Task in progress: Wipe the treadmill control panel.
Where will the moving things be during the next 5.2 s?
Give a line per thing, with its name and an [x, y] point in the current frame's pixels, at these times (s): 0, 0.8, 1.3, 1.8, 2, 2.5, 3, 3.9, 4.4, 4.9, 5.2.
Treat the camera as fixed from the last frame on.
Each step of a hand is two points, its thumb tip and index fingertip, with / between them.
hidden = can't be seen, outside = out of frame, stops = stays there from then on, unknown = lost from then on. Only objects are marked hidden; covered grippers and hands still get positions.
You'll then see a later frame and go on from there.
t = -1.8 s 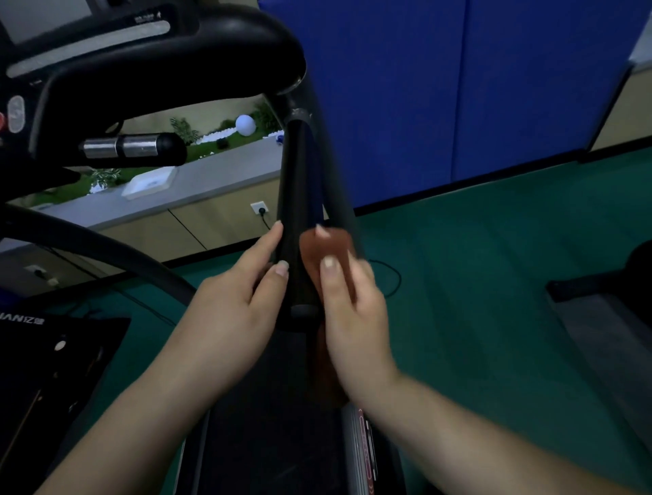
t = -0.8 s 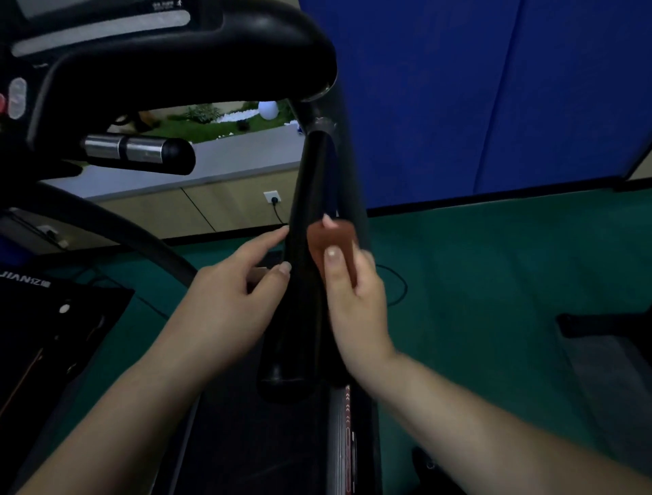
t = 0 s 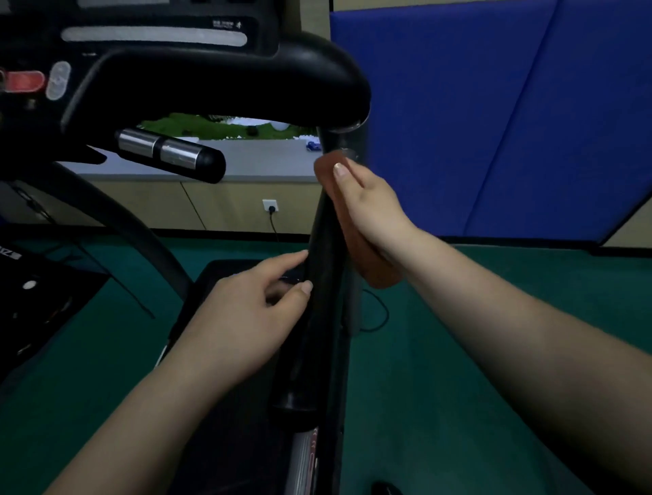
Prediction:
reddish-brown cleaning cloth: [351, 227] [187, 263] [306, 234] [314, 195] [302, 223] [315, 196] [323, 170] [317, 200] [314, 224] [308, 244] [304, 298]
left hand: [308, 280]/[315, 242] [155, 196]/[132, 150] [294, 229]/[299, 205] [309, 194]/[317, 176] [298, 225]/[306, 203] [312, 198]/[318, 179] [317, 171]/[327, 154] [311, 203]/[322, 185] [305, 229]/[319, 210] [298, 245]/[318, 224] [285, 292]/[314, 275]
right hand: [339, 164]/[334, 155] [277, 193]/[256, 180] [326, 193]/[330, 172] [331, 191]/[334, 170] [334, 190]/[338, 170] [336, 194]/[336, 170] [336, 194]/[337, 170] [338, 192]/[338, 172] stops

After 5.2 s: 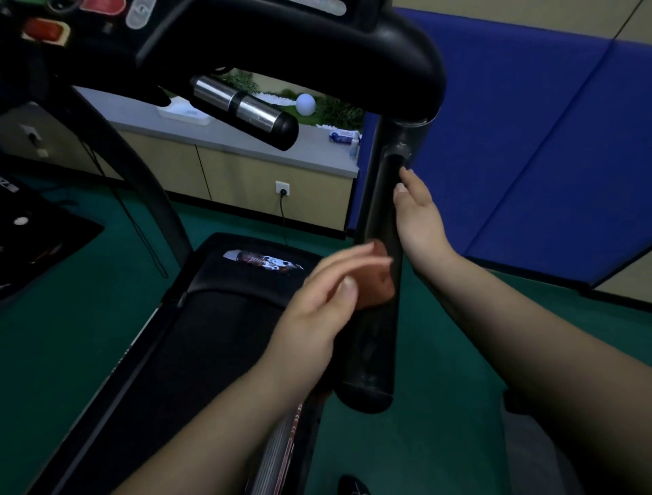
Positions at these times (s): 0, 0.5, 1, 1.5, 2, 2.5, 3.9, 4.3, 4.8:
reddish-brown cleaning cloth: [373, 284] [387, 311] [387, 312] [378, 295] [389, 369] [349, 423] [379, 348] [386, 249] [355, 209]
left hand: [357, 274]/[384, 262] [374, 290]/[409, 288] [375, 295]/[411, 290] [363, 282]/[390, 272] [374, 352]/[414, 341] [373, 436]/[367, 384] [408, 344]/[424, 333] [401, 246]/[416, 235] [415, 164]/[415, 163]
right hand: [400, 186]/[403, 167] [400, 186]/[401, 169] [400, 184]/[402, 167] [393, 238]/[401, 214] [395, 267]/[402, 241] [399, 275]/[404, 252] [408, 277]/[405, 249] [406, 259]/[404, 231] [402, 232]/[403, 205]

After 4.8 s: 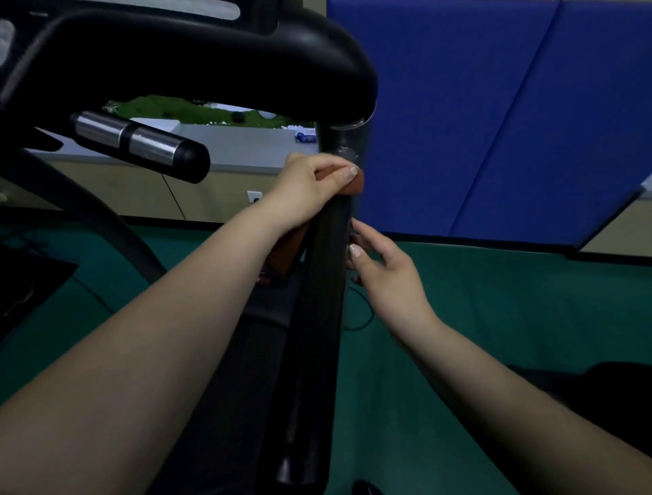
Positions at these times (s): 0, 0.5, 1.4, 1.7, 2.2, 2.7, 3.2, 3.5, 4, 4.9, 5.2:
reddish-brown cleaning cloth: [301, 227] [343, 211] [199, 357] [96, 262] [89, 98] [158, 133] [110, 110] [147, 124] [93, 104] [84, 102] [81, 96]
left hand: [355, 169]/[357, 167] [339, 198]/[353, 194] [201, 256]/[209, 223] [32, 166]/[26, 111] [104, 116]/[107, 78] [172, 149]/[185, 116] [121, 131]/[128, 96] [154, 142]/[164, 108] [103, 122]/[114, 91] [89, 123]/[105, 90] [84, 111]/[106, 84]
right hand: [350, 248]/[348, 217] [350, 262]/[346, 231] [313, 239]/[309, 207] [221, 189]/[219, 146] [197, 168]/[183, 135] [189, 171]/[187, 143] [189, 170]/[188, 141] [188, 170]/[189, 144] [191, 172]/[190, 142] [192, 169]/[188, 140] [195, 172]/[183, 136]

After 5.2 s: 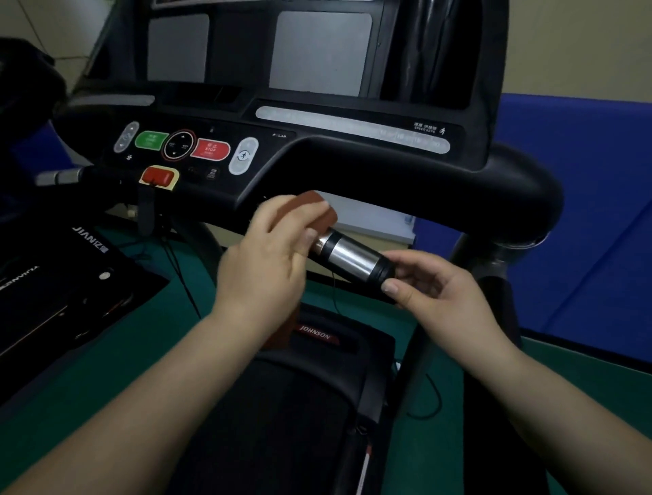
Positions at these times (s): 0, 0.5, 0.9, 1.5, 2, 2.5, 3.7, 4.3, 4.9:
reddish-brown cleaning cloth: [307, 211] [334, 223] [320, 217] [398, 214] [547, 249] [616, 151] outside outside outside
left hand: [309, 227]/[325, 200] [342, 242]/[356, 214] [324, 236]/[336, 206] [401, 218]/[385, 178] [555, 190]/[542, 156] [466, 135]/[441, 99] [456, 99]/[430, 89] [445, 74]/[419, 52] [441, 76]/[415, 47]
right hand: [380, 287]/[380, 254] [381, 287]/[381, 254] [383, 289]/[383, 255] [451, 229]/[421, 214] [606, 150]/[516, 163] [622, 89]/[638, 31] [465, 9]/outside outside outside

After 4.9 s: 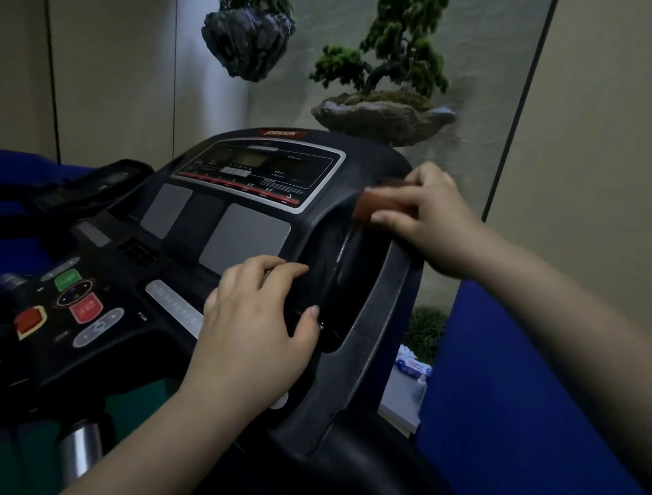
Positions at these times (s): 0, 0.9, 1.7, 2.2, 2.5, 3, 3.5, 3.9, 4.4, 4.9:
reddish-brown cleaning cloth: [374, 203] [359, 169] [349, 214] [302, 213] [323, 192] [348, 193] [348, 228] [346, 237] [340, 285] [331, 324]
left hand: [314, 307]/[303, 268] [291, 319]/[283, 271] [285, 323]/[281, 282] [285, 324]/[282, 291] [285, 320]/[274, 308] stops
right hand: [371, 208]/[365, 180] [356, 174]/[351, 145] [359, 222]/[345, 202] [306, 225]/[291, 199] [327, 197]/[311, 177] [359, 198]/[337, 174] [358, 234]/[337, 215] [355, 242]/[333, 226] [346, 284]/[325, 275] [327, 312]/[324, 313]

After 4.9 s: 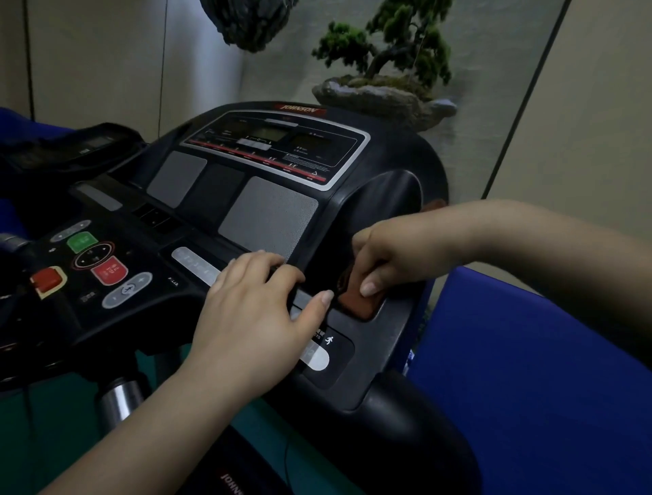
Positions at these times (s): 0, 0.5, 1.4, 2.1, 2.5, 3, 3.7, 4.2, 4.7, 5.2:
reddish-brown cleaning cloth: [360, 298] [373, 241] [358, 222] [335, 286] [339, 289] [342, 292] [328, 286] [312, 278] [334, 292] [367, 288]
left hand: [325, 291]/[304, 282] [325, 291]/[302, 283] [326, 292]/[304, 278] [302, 306]/[296, 259] [303, 304]/[296, 261] [303, 304]/[297, 262] [303, 303]/[297, 258] [310, 310]/[290, 255] [314, 317]/[289, 254] [311, 314]/[289, 260]
right hand: [358, 286]/[352, 288] [377, 243]/[358, 234] [365, 226]/[349, 207] [339, 286]/[314, 273] [343, 293]/[314, 281] [344, 300]/[331, 291] [324, 289]/[316, 280] [298, 280]/[291, 268] [322, 298]/[316, 288] [364, 302]/[353, 298]

